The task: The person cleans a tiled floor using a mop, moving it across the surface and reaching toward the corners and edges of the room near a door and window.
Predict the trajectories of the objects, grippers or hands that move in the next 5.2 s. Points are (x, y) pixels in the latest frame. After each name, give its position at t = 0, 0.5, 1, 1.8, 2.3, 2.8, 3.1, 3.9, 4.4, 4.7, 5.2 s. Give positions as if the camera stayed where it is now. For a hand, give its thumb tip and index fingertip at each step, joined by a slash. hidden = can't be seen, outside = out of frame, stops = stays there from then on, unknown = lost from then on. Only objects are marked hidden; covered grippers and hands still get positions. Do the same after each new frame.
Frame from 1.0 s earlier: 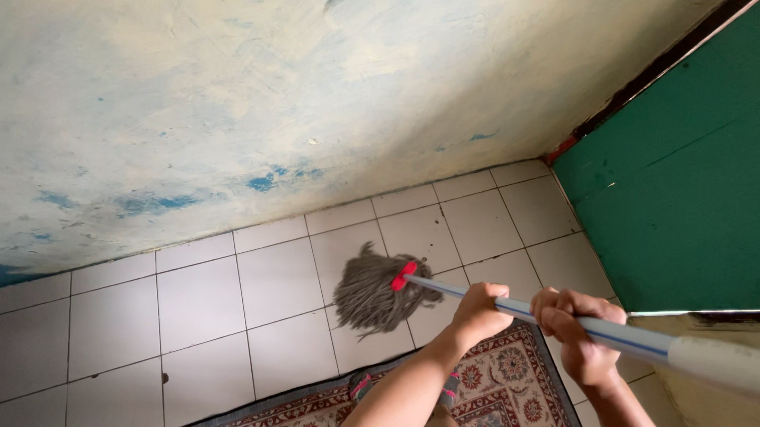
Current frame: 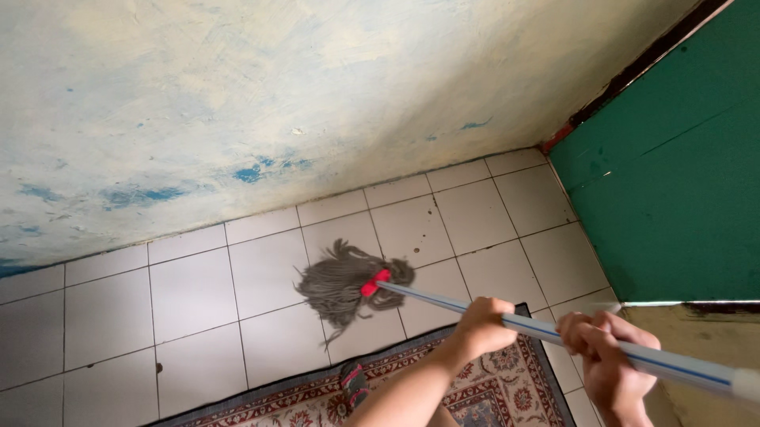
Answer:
grey string mop with red connector and long handle: (442, 302) (365, 282) (407, 310) (415, 313) (417, 308) (404, 290) (417, 314) (405, 292) (369, 310) (286, 292) (309, 294)
left hand: (507, 330)/(508, 338) (426, 321)/(413, 326) (501, 388)/(483, 389) (504, 401)/(493, 404) (472, 357)/(472, 358) (457, 335)/(455, 337) (470, 378)/(465, 380) (464, 344)/(456, 345) (440, 322)/(431, 333) (353, 311)/(342, 320) (384, 316)/(372, 326)
right hand: (585, 331)/(589, 357) (473, 341)/(480, 361) (556, 396)/(557, 411) (571, 371)/(577, 403) (545, 345)/(544, 376) (518, 350)/(516, 374) (531, 404)/outside (519, 371)/(518, 404) (492, 335)/(501, 357) (372, 332)/(384, 351) (397, 334)/(408, 355)

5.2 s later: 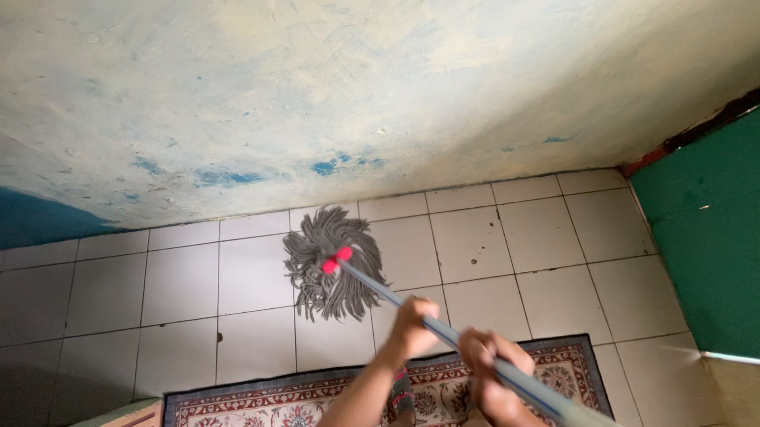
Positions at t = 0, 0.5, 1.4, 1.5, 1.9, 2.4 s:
grey string mop with red connector and long handle: (378, 288) (388, 314) (366, 308) (347, 296) (371, 289) (349, 260)
left hand: (443, 320)/(431, 329) (451, 344)/(448, 352) (429, 347)/(415, 354) (407, 342)/(392, 346) (430, 321)/(426, 325) (396, 288)/(391, 288)
right hand: (477, 342)/(485, 365) (504, 343)/(504, 378) (464, 374)/(459, 398) (441, 368)/(427, 383) (487, 335)/(485, 356) (442, 289)/(429, 314)

